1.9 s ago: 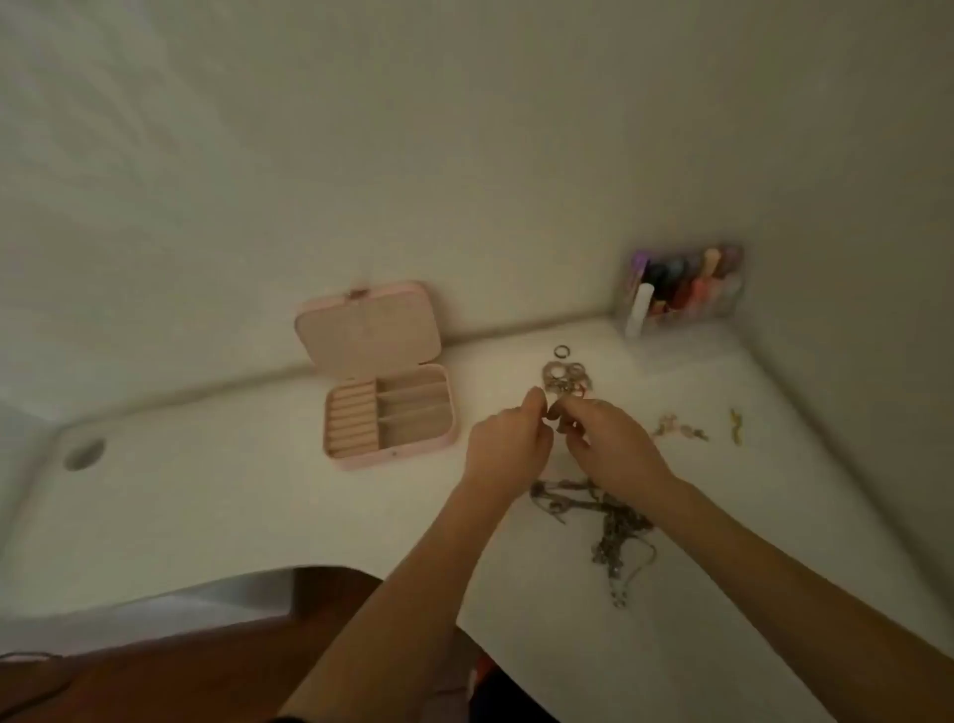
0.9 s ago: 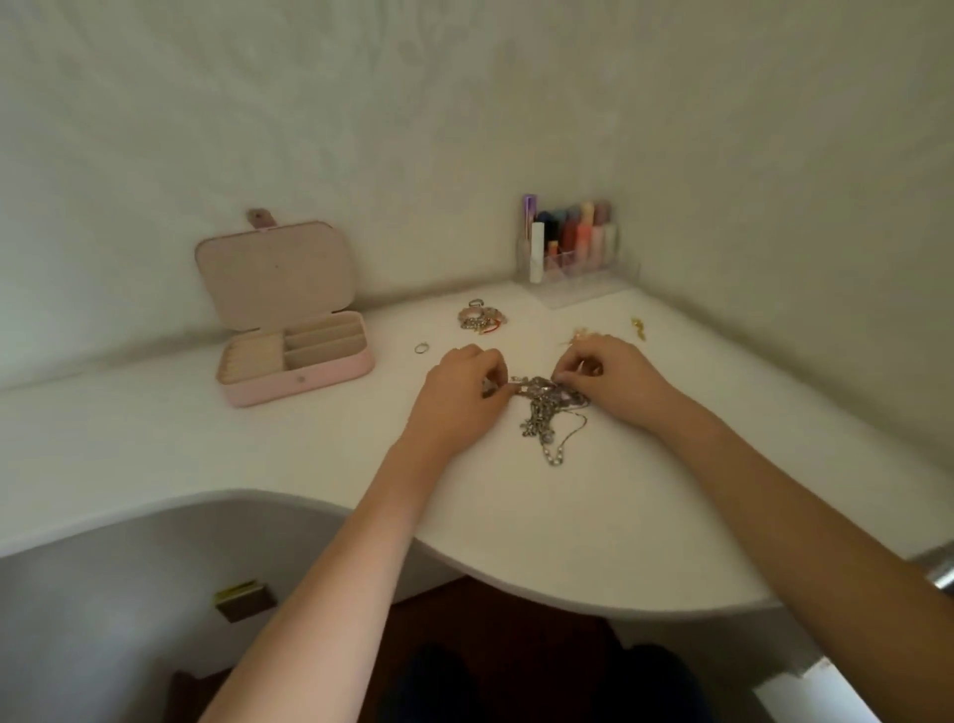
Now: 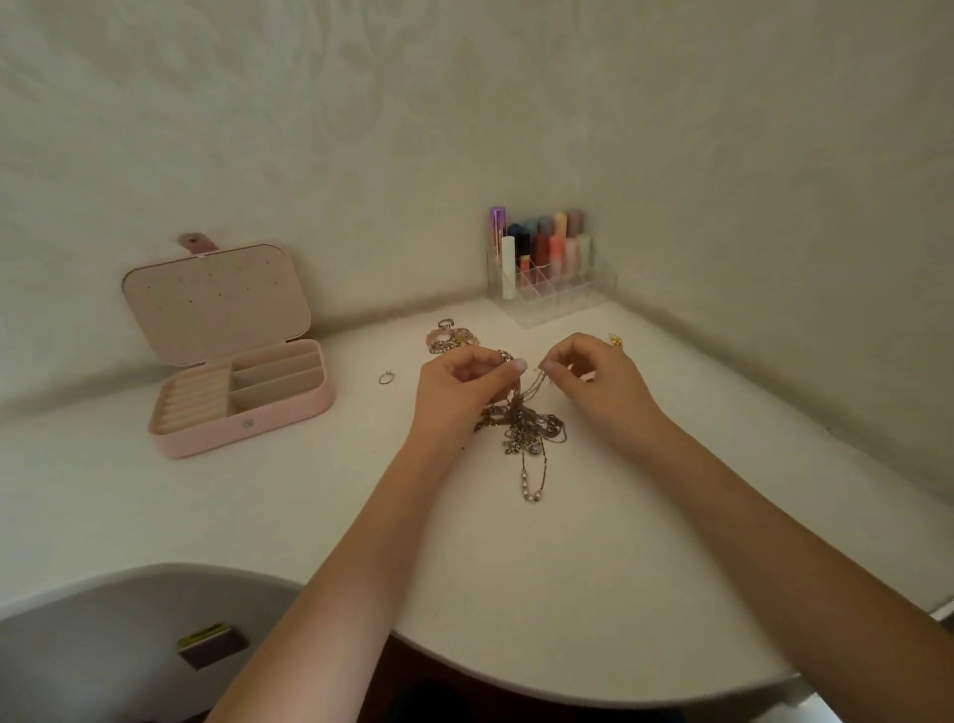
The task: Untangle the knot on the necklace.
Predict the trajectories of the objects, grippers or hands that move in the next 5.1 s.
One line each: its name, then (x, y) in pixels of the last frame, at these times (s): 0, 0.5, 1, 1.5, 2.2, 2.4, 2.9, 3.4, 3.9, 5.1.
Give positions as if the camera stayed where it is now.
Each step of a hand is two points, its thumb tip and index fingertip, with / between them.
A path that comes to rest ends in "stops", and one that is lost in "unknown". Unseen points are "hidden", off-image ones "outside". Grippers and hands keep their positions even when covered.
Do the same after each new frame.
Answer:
left hand: (526, 366)/(507, 365) (534, 380)/(531, 372) (482, 361)/(496, 351) (529, 366)/(535, 386) (507, 347)/(514, 380) (506, 352)/(506, 378) (507, 355)/(503, 376) (514, 357)/(519, 387) (512, 348)/(517, 380) (529, 359)/(532, 358)
right hand: (545, 357)/(542, 363) (536, 354)/(539, 369) (538, 348)/(525, 362) (534, 350)/(522, 343) (507, 383)/(513, 358) (512, 376)/(511, 363) (530, 367)/(532, 357) (546, 346)/(531, 350) (533, 353)/(531, 352) (538, 338)/(529, 358)

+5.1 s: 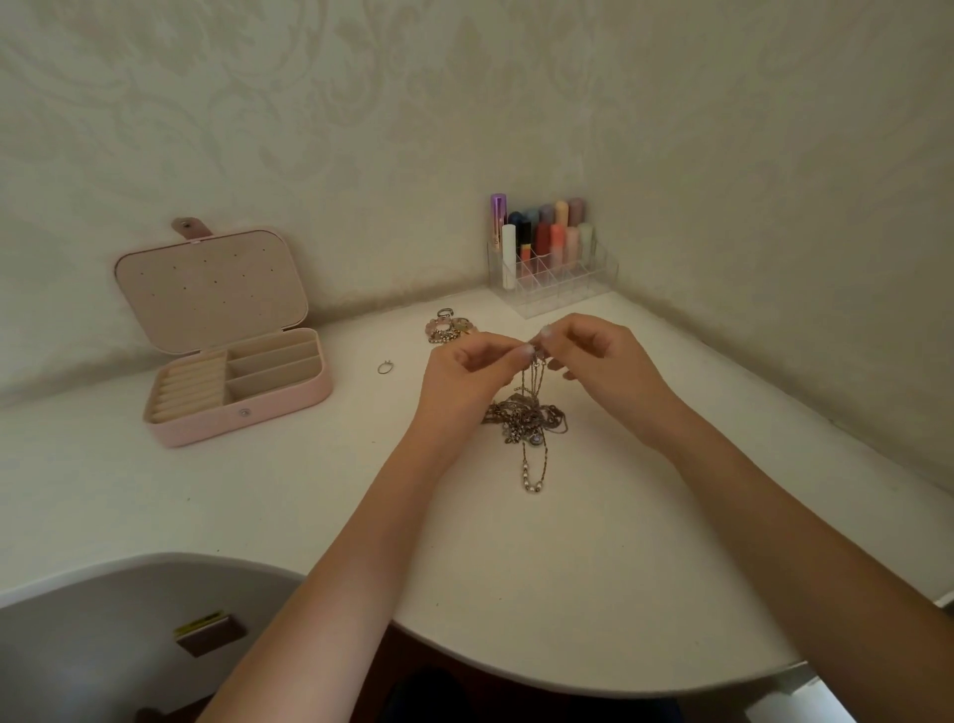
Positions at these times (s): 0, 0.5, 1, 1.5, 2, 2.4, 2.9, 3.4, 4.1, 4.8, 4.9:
tangled bunch of necklaces: (525, 416) (527, 415) (528, 416) (524, 414) (495, 406) (506, 404) (515, 415) (514, 410) stops
left hand: (530, 348)/(534, 347) (529, 360)/(528, 344) (526, 363)/(533, 365) (511, 364)/(518, 357) (477, 324)/(480, 349) (532, 370)/(522, 391) (516, 403)/(517, 401) (511, 399)/(520, 394) (520, 380)/(509, 371) (502, 381)/(521, 369) (509, 376)/(522, 379)
right hand: (540, 327)/(531, 348) (540, 326)/(542, 343) (551, 318)/(553, 338) (614, 283)/(611, 298) (688, 271)/(678, 285) (728, 277)/(716, 293) (736, 286)/(721, 300) (679, 314)/(676, 329) (516, 379)/(513, 378) (548, 341)/(545, 353) (545, 342)/(543, 355)

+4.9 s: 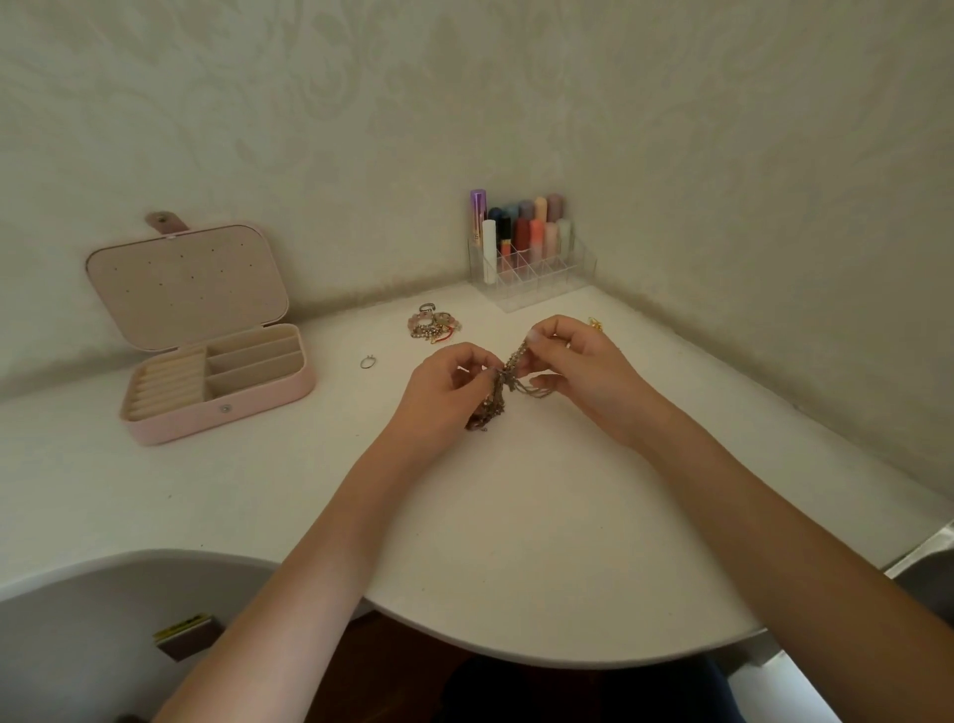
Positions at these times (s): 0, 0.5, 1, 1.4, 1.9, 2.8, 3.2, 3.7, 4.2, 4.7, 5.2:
tangled bunch of necklaces: (490, 400) (485, 402) (479, 408) (482, 411) (471, 412) (470, 418) (474, 417) (472, 421) (466, 421) (462, 409) (488, 406)
thin gold necklace with beads: hidden hidden hidden hidden hidden (507, 364) (522, 336) (520, 342) (496, 325) (495, 322) (506, 427)
left hand: (491, 368)/(503, 371) (499, 349)/(499, 376) (492, 376)/(463, 374) (502, 382)/(492, 359) (482, 344)/(488, 354) (477, 342)/(491, 359) (495, 359)/(496, 363) (482, 364)/(490, 360) (449, 334)/(453, 342) (430, 307)/(457, 314) (500, 345)/(490, 351)
right hand: (525, 335)/(523, 347) (527, 333)/(527, 342) (518, 363)/(520, 340) (520, 350)/(518, 331) (526, 360)/(519, 326) (536, 328)/(533, 340) (540, 323)/(532, 333) (551, 320)/(553, 333) (538, 325)/(525, 320) (559, 323)/(542, 333) (499, 364)/(477, 338)

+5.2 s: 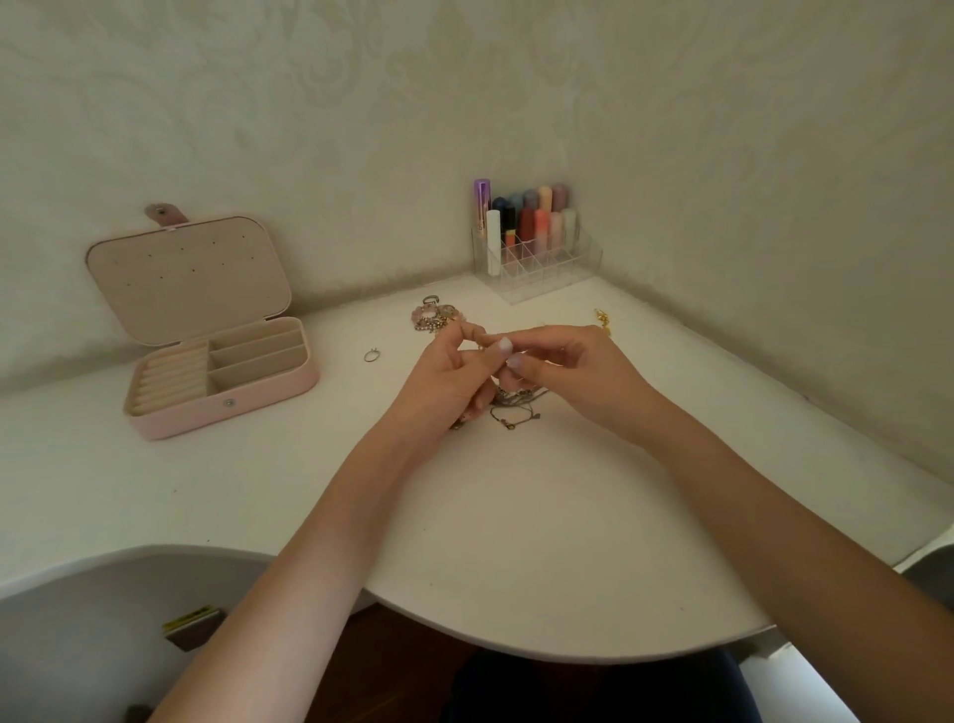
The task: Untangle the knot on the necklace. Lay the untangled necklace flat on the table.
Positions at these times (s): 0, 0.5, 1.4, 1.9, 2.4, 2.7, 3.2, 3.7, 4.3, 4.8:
tangled bunch of necklaces: (495, 400) (505, 396) (445, 404) (394, 407) (394, 407) (394, 407) (394, 407) (460, 395) (384, 393) (358, 401)
thin gold necklace with beads: (513, 420) (523, 416) (671, 367) (594, 391) (631, 303) (625, 340) (616, 352) (585, 345) stops
left hand: (507, 338)/(497, 344) (522, 353)/(505, 339) (413, 357)/(406, 364) (519, 360)/(505, 319) (545, 341)/(564, 343) (547, 360)/(555, 357) (589, 402)/(557, 352) (446, 402)/(455, 364) (347, 382)/(351, 388) (303, 364)/(308, 379)
right hand: (505, 357)/(483, 331) (518, 336)/(512, 336) (706, 281)/(696, 270) (558, 323)/(550, 315) (667, 282)/(661, 268) (678, 325)/(664, 322) (643, 343)/(658, 319) (570, 348)/(553, 328) (402, 360)/(400, 366) (401, 355)/(385, 350)

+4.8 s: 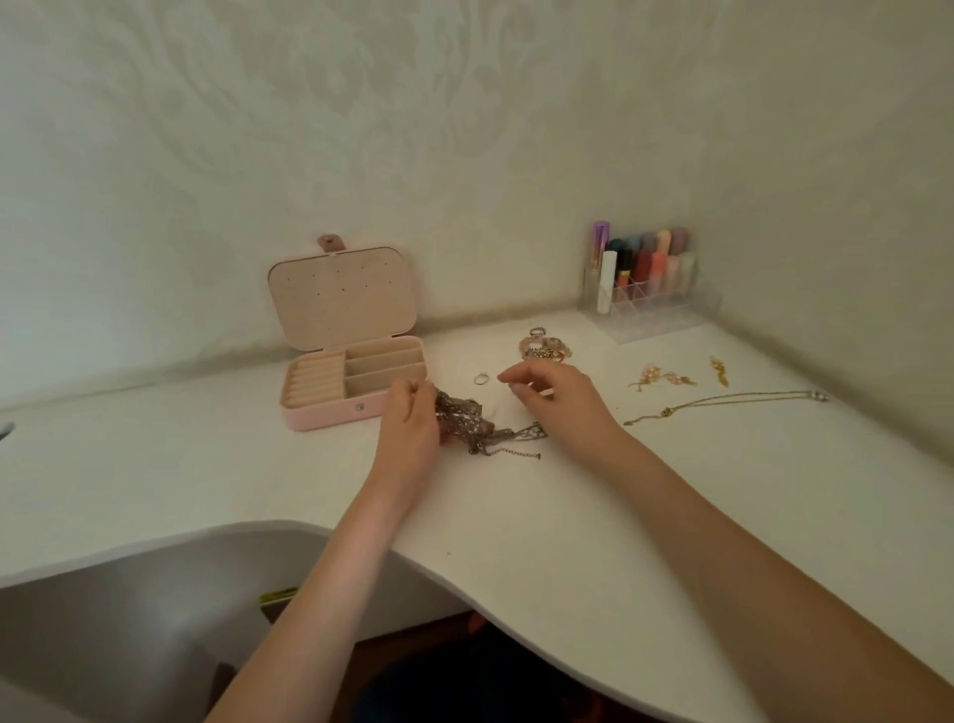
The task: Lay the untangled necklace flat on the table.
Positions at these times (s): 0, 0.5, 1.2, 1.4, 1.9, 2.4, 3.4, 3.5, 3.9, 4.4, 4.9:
tangled bunch of necklaces: (467, 420) (457, 416) (471, 439) (471, 439) (484, 420) (514, 430) (515, 430) (515, 430) (519, 430) (520, 429) (512, 415)
silver pendant necklace: hidden hidden (513, 371) (527, 367) (585, 358) (542, 382) (534, 369) (542, 377) (540, 383) (547, 362) (590, 372)
left hand: (426, 381)/(431, 394) (422, 384)/(426, 387) (478, 394)/(473, 419) (482, 397)/(471, 419) (446, 415)/(447, 407) (497, 410)/(508, 383) (514, 368)/(526, 376) (504, 365)/(516, 373) (522, 369)/(520, 388) (542, 385)/(542, 396) (548, 394)/(538, 416)
right hand: (512, 382)/(497, 376) (477, 434)/(476, 426) (548, 347)/(546, 333) (575, 339)/(571, 319) (669, 325)/(666, 309) (575, 325)/(578, 313) (542, 349)/(529, 346) (546, 343)/(536, 350) (545, 333)/(541, 353) (590, 301)/(574, 323) (652, 274)/(634, 294)

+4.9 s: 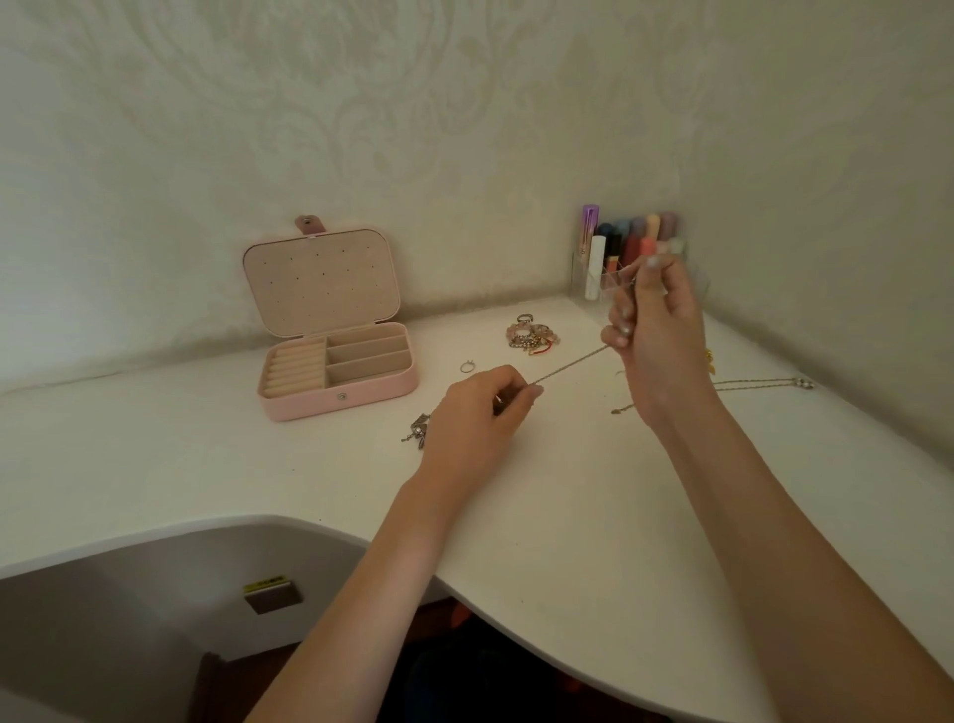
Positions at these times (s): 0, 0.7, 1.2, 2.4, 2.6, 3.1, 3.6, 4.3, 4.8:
tangled bunch of necklaces: (499, 404) (496, 394) (503, 407) (501, 405) (497, 407) (482, 415) (485, 422) (472, 415) (413, 391)
silver pendant necklace: (578, 361) (526, 372) (531, 380) (548, 389) (544, 381) (541, 392) (546, 418) (550, 387) (551, 388)
left hand: (536, 383)/(525, 405) (524, 390)/(519, 381) (488, 378)/(515, 376) (510, 375)/(503, 386) (491, 359)/(500, 370) (448, 341)/(461, 369) (497, 384)/(458, 372) (469, 372)/(442, 371) (488, 392)/(490, 382)
right hand: (642, 260)/(624, 280) (530, 356)/(533, 367) (528, 369)/(530, 379) (530, 350)/(534, 363) (540, 347)/(547, 359) (527, 352)/(528, 361) (496, 395)/(517, 389) (526, 346)/(522, 367) (531, 343)/(527, 361)

